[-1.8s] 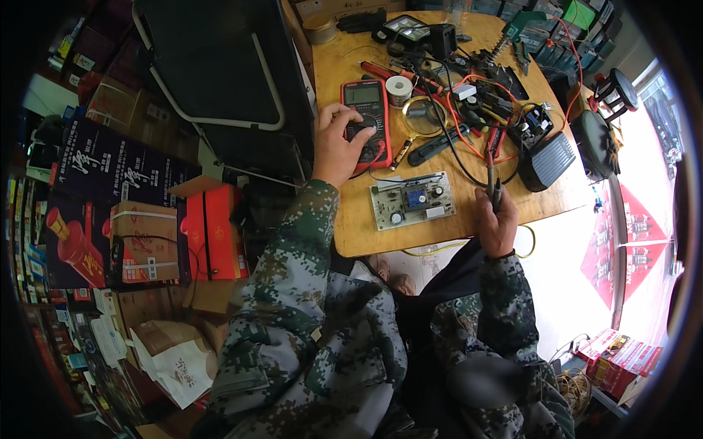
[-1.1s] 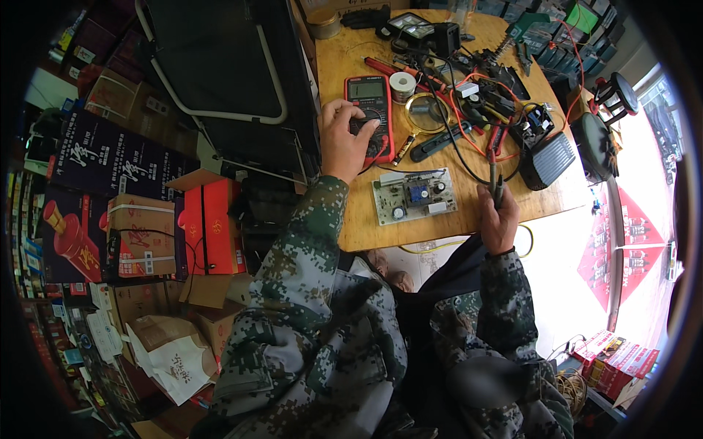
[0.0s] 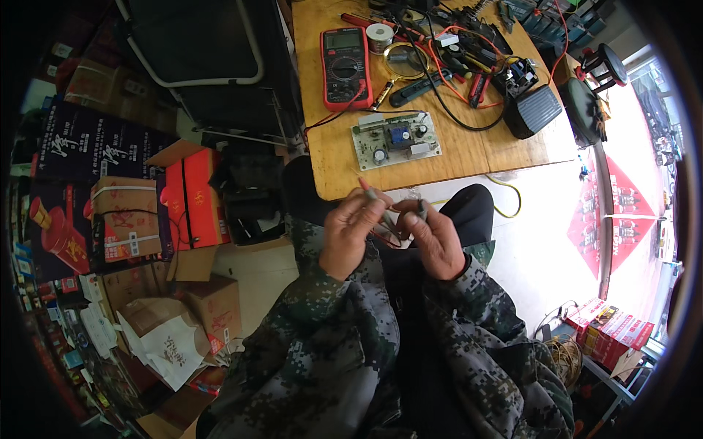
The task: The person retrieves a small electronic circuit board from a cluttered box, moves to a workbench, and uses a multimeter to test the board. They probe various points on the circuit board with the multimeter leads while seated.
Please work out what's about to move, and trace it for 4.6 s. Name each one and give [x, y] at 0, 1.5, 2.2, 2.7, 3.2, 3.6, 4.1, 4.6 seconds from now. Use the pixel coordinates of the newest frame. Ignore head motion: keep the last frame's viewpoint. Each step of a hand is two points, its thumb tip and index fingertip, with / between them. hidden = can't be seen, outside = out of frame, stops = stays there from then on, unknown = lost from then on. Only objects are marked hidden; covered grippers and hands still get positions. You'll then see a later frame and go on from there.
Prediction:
small circuit board: [397, 140] [397, 140] [397, 140] [397, 140] [401, 137] [423, 132] stops
red-tipped multimeter probe with red lead: [380, 211] [342, 200] [342, 201] [311, 180] [339, 142] [350, 164] [352, 176] [354, 179]
black-tipped multimeter probe with black lead: [422, 214] [455, 231] [439, 227] [457, 200] [447, 164] [482, 150] [436, 192] [431, 193]
left hand: [376, 203]/[390, 205] [346, 199]/[365, 184] [345, 200]/[365, 186] [309, 176]/[328, 156] [343, 137]/[361, 125] [356, 157]/[371, 144] [365, 170]/[369, 157] [369, 173]/[371, 160]
right hand: [410, 215]/[397, 206] [438, 233]/[428, 214] [426, 226]/[410, 209] [437, 189]/[438, 170] [417, 164]/[439, 134] [456, 145]/[473, 125] [419, 177]/[421, 169] [411, 179]/[418, 173]

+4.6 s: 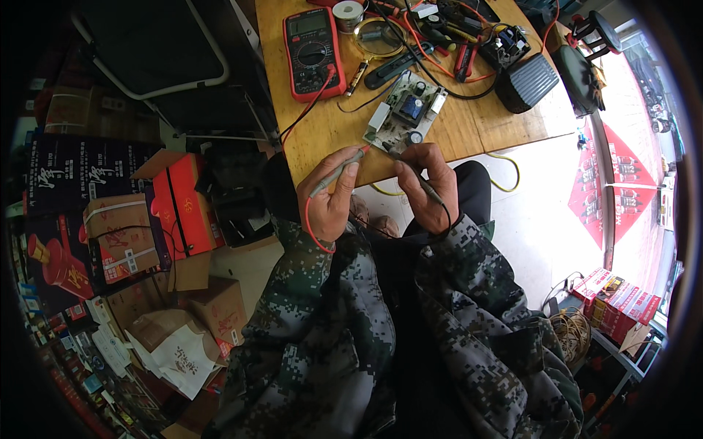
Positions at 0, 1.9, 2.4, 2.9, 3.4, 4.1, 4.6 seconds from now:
black-tipped multimeter probe with black lead: [421, 181] [424, 180] [425, 179] [426, 179] [443, 171] [449, 175] [440, 178]
left hand: [351, 165]/[353, 150] [353, 166]/[355, 151] [353, 166]/[355, 151] [351, 166]/[353, 151] [349, 165]/[353, 151] [352, 166]/[355, 152] [332, 167]/[341, 153]
right hand: [397, 167]/[405, 159] [403, 167]/[407, 160] [403, 165]/[407, 160] [405, 163]/[408, 158] [427, 157]/[426, 154] [435, 167]/[431, 158] [425, 170]/[417, 164]

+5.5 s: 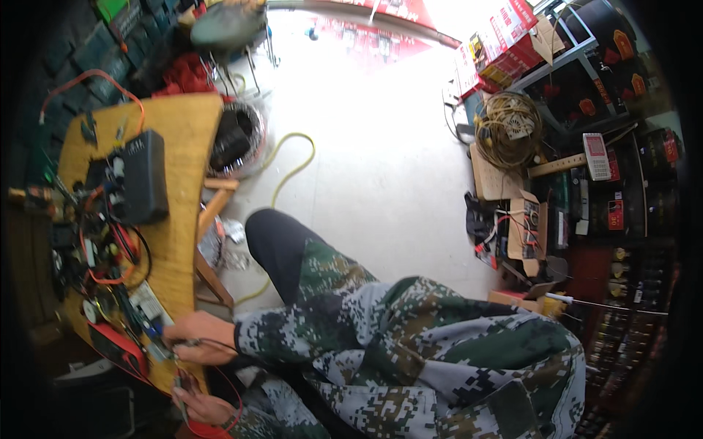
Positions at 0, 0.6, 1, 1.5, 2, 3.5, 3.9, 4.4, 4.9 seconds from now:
red-tipped multimeter probe with red lead: [182, 402] [171, 401] [174, 405] [189, 388] [195, 373] stops
black-tipped multimeter probe with black lead: [189, 342] [184, 346] [175, 347] [202, 330] [206, 321] stops
left hand: [175, 388]/[172, 376] [167, 390]/[163, 378] [168, 394]/[164, 381] [184, 377]/[179, 368] [189, 360]/[184, 352] stops
right hand: [180, 351]/[174, 343] [177, 356]/[174, 346] [174, 355]/[170, 351] [189, 343]/[183, 335] [196, 330]/[193, 323] [198, 332]/[197, 328] stops

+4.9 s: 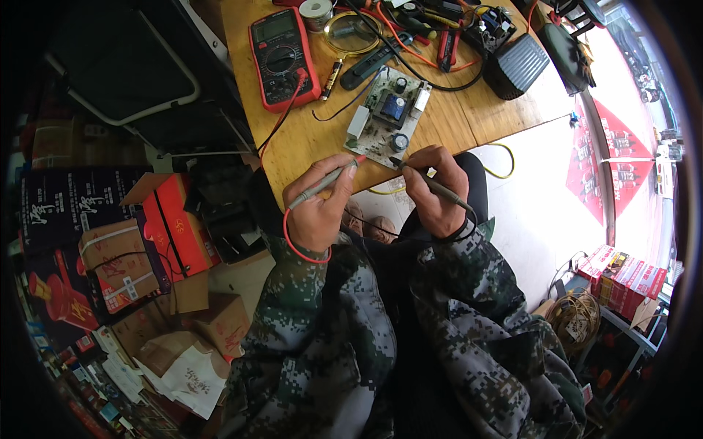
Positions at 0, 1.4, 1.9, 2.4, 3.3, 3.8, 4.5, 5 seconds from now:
red-tipped multimeter probe with red lead: [325, 182] [342, 176] [347, 178] stops
black-tipped multimeter probe with black lead: [432, 183] [444, 168] [443, 169] [451, 172] stops
left hand: [349, 172]/[347, 160] [366, 163]/[361, 149] [370, 163]/[366, 147] stops
right hand: [406, 171]/[413, 167] [419, 155]/[424, 152] [422, 157]/[426, 154] [428, 158]/[431, 157] stops

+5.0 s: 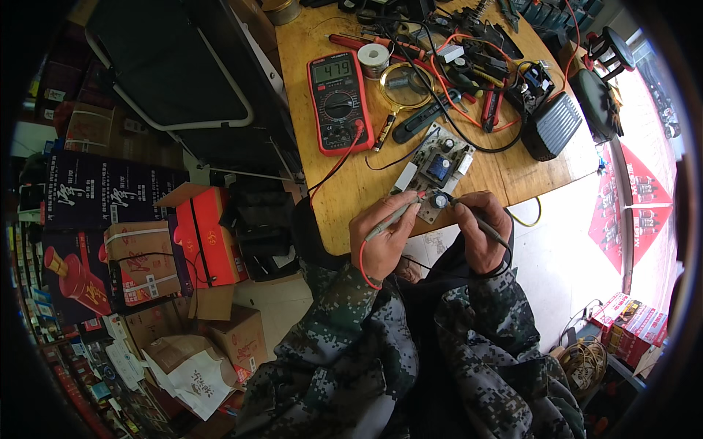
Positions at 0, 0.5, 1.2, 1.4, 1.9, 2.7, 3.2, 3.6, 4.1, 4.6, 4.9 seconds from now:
red-tipped multimeter probe with red lead: [392, 218] [392, 218] [372, 223] [371, 219] [379, 220] [384, 213] [377, 216] [379, 217] [378, 216] [370, 215] [371, 214]
black-tipped multimeter probe with black lead: [477, 219] [476, 219] [490, 217] [494, 214] [497, 212] [493, 206] [462, 205] [461, 201] [459, 197] [455, 194] [454, 194]
left hand: [414, 208]/[411, 195] [414, 209]/[410, 195] [395, 208]/[398, 199] [396, 204]/[397, 196] [401, 207]/[402, 197] [406, 203]/[403, 195] [399, 204]/[395, 196] [400, 200]/[397, 193] [399, 201]/[396, 194] [393, 199]/[390, 193] [391, 198]/[388, 191]
right hand: [460, 208]/[462, 207] [460, 208]/[461, 205] [478, 206]/[475, 204] [481, 203]/[478, 201] [488, 199]/[483, 198] [481, 193]/[478, 190] [440, 200]/[441, 189] [439, 197]/[442, 190] [439, 194]/[442, 187] stops

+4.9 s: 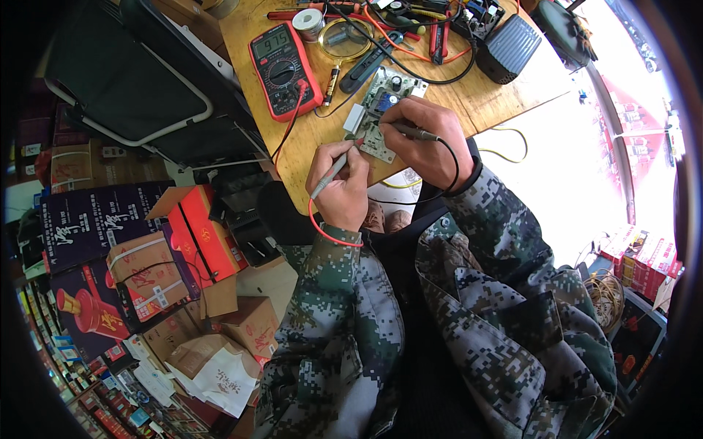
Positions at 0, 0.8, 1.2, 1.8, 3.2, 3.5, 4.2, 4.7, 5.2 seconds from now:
black-tipped multimeter probe with black lead: [411, 131] [415, 134] [415, 134] [415, 134] [413, 134] [415, 134] [463, 120] [451, 109] [452, 106]
right hand: [390, 132]/[392, 124] [392, 133]/[394, 126] [392, 133]/[394, 126] [389, 132]/[391, 125] [389, 131]/[390, 124] [392, 131]/[393, 124] [446, 106]/[437, 100] [412, 120]/[431, 83] [415, 114]/[432, 83]

